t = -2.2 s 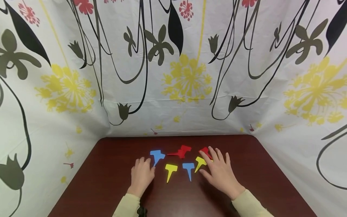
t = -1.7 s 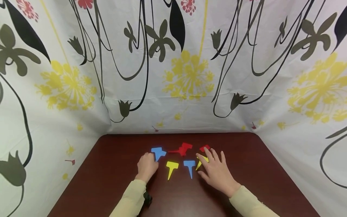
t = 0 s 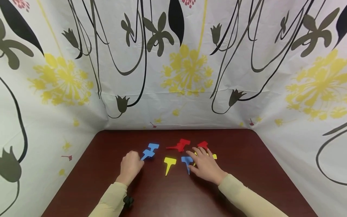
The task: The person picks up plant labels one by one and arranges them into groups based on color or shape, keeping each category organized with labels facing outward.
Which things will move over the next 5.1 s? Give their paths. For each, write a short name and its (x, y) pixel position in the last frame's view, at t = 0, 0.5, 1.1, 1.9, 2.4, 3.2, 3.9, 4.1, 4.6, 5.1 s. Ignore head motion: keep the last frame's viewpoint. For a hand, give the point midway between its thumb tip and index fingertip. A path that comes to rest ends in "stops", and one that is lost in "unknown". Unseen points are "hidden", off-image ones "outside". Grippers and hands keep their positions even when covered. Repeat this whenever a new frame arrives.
blue T-shaped plant label: (147, 154) (130, 155) (124, 160) (123, 162) stops
blue T-shaped plant label: (187, 162) (187, 162) (187, 161) (184, 162) (185, 161) (171, 158) (148, 164) (144, 163) (138, 163) (138, 164)
left hand: (143, 164) (127, 165) (122, 171) (121, 174) (121, 176) (124, 167) stops
right hand: (191, 160) (192, 165) (193, 175) (193, 175) (193, 172) (180, 170) (156, 176) (151, 176) (143, 172) (141, 170)

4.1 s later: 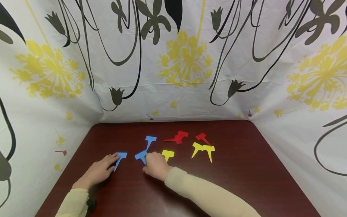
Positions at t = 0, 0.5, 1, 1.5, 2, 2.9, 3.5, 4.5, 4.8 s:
blue T-shaped plant label: (142, 156) (136, 157) (136, 157) (134, 159) stops
right hand: (149, 169) (141, 165) (138, 164) (135, 164) (133, 164) (146, 150) (151, 150) (157, 149) (156, 149)

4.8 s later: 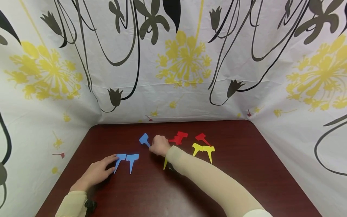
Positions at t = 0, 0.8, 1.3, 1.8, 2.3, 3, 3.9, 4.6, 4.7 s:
blue T-shaped plant label: (145, 140) (145, 154) (144, 159) stops
yellow T-shaped plant label: (166, 162) (166, 162) (166, 162) (166, 162) (166, 162) (166, 162) (166, 162) (163, 153) (162, 154)
right hand: (155, 150) (154, 163) (150, 167) (150, 157) (151, 156) (156, 152) (166, 159) (165, 164) (164, 167)

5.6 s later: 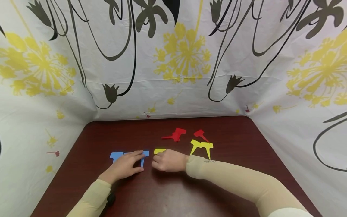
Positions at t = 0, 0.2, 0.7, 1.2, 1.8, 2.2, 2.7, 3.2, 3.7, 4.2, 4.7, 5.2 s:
yellow T-shaped plant label: (195, 145) (195, 145) (195, 145) (195, 145) (195, 145) (195, 145) (195, 145) (195, 145) (195, 144) (194, 143) (191, 142) (188, 141)
left hand: (148, 162) (148, 162) (148, 162) (147, 162) (148, 162) (148, 161) (153, 162) (157, 162) (161, 163) stops
right hand: (159, 163) (158, 166) (158, 168) (158, 169) (158, 169) (158, 168) (162, 164) (180, 156) (192, 153) (196, 151) (194, 150) (193, 146)

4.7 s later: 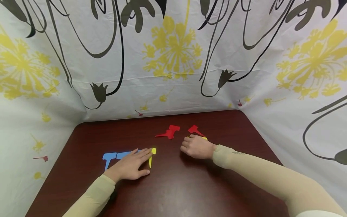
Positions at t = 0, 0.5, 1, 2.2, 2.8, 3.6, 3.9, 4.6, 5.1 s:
yellow T-shaped plant label: (185, 139) (182, 138) (170, 142) (163, 151) stops
right hand: (189, 147) (187, 143) (173, 149) (168, 160) (166, 157) (167, 158) (166, 158) (179, 150) (194, 146)

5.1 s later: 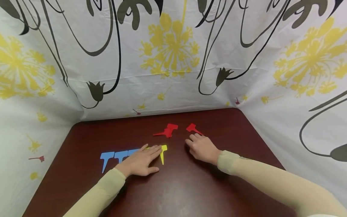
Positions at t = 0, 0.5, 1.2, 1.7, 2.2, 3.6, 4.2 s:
right hand: (192, 144) (198, 144) (204, 143) (206, 146) (206, 147) stops

